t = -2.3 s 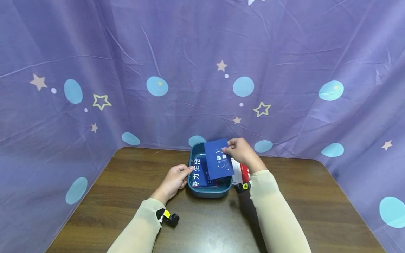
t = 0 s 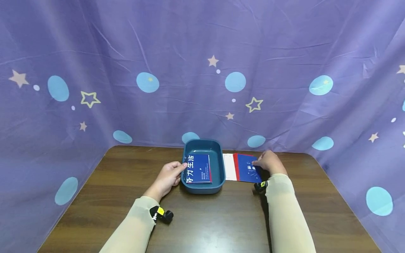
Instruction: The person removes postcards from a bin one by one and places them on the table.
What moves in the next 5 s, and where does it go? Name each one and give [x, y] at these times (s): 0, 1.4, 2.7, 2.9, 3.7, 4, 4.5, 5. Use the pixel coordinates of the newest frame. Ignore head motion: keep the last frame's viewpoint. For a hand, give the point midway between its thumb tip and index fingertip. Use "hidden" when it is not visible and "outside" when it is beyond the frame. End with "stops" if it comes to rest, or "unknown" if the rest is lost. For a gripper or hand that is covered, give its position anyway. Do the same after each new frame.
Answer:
blue postcard with large white characters 努力生活: [198, 169] [198, 169] [202, 158] [211, 154] [246, 153] [254, 158] [252, 166] [250, 168]
right hand: [253, 165] [200, 152] [203, 149] [212, 144] [246, 145] [255, 151] [254, 161] [253, 165]

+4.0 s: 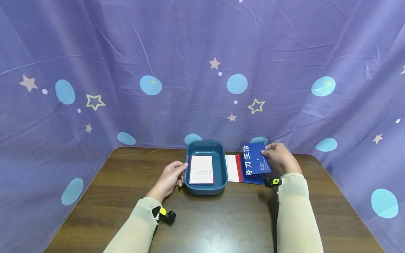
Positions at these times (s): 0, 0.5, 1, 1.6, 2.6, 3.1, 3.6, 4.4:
blue postcard with large white characters 努力生活: [256, 159] [254, 167] [253, 169] [247, 169] stops
white postcard with small dark text: [201, 169] [201, 169] [201, 169] [201, 169] [201, 169] [202, 171] [206, 164] [230, 156]
right hand: [258, 153] [256, 162] [256, 166] [246, 153] [201, 158] [198, 162] [201, 152] [229, 148]

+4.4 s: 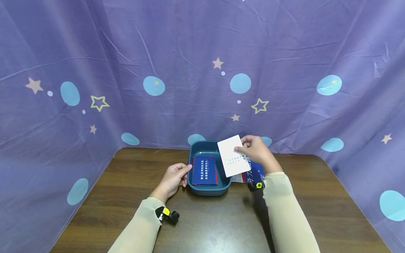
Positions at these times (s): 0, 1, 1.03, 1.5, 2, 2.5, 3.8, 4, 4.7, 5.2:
white postcard with small dark text: [234, 156] [261, 166] [261, 166] [260, 169] [259, 171] [256, 173] stops
blue postcard with two lines of white text: [204, 170] [204, 170] [204, 170] [204, 170] [204, 170] [204, 170] [203, 172] [204, 172] [208, 163] [222, 157]
right hand: [233, 148] [262, 161] [262, 161] [261, 167] [260, 164] [238, 150] [201, 163] [202, 164] [206, 155] [225, 149]

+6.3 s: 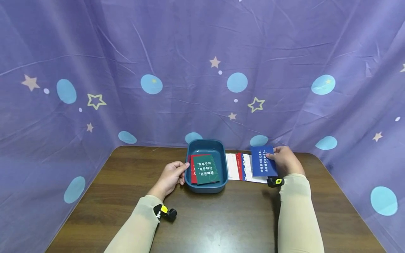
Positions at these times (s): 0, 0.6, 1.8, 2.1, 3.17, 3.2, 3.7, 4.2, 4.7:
blue postcard with two lines of white text: [264, 162] [260, 166] [254, 167] stops
green postcard with white text: [206, 169] [206, 169] [206, 169] [206, 169] [206, 169] [206, 169] [208, 165] [220, 154] [242, 153]
right hand: [264, 156] [260, 163] [228, 151] [209, 153] [200, 160] [200, 160] [203, 155] [222, 147] [239, 145]

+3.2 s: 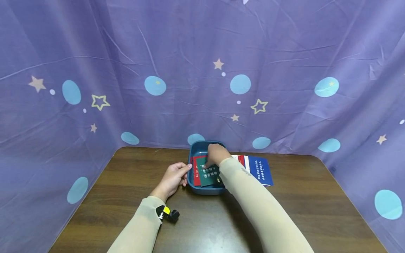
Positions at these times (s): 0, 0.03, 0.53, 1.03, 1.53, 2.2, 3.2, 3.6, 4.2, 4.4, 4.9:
green postcard with white text: [209, 171] [209, 171] [211, 167] [224, 156] [245, 156] [269, 163] [265, 170] [261, 169] stops
right hand: [202, 162] [202, 161] [205, 156] [224, 148] [242, 146] [266, 159] [265, 162] [251, 149] [224, 153] [217, 154] [201, 156]

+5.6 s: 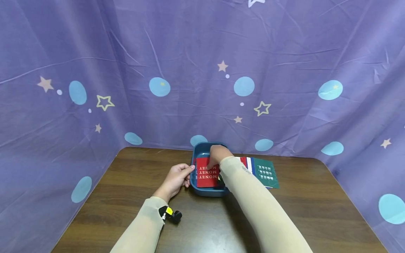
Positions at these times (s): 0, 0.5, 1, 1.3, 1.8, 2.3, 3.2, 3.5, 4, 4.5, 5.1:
red MONEY postcard: [208, 172] [210, 164] [229, 157] [244, 155] [270, 159] [271, 168] [268, 173] stops
right hand: [205, 164] [210, 152] [230, 147] [245, 146] [269, 150] [272, 162] [271, 167] [265, 155] [232, 151] [205, 159] [204, 164]

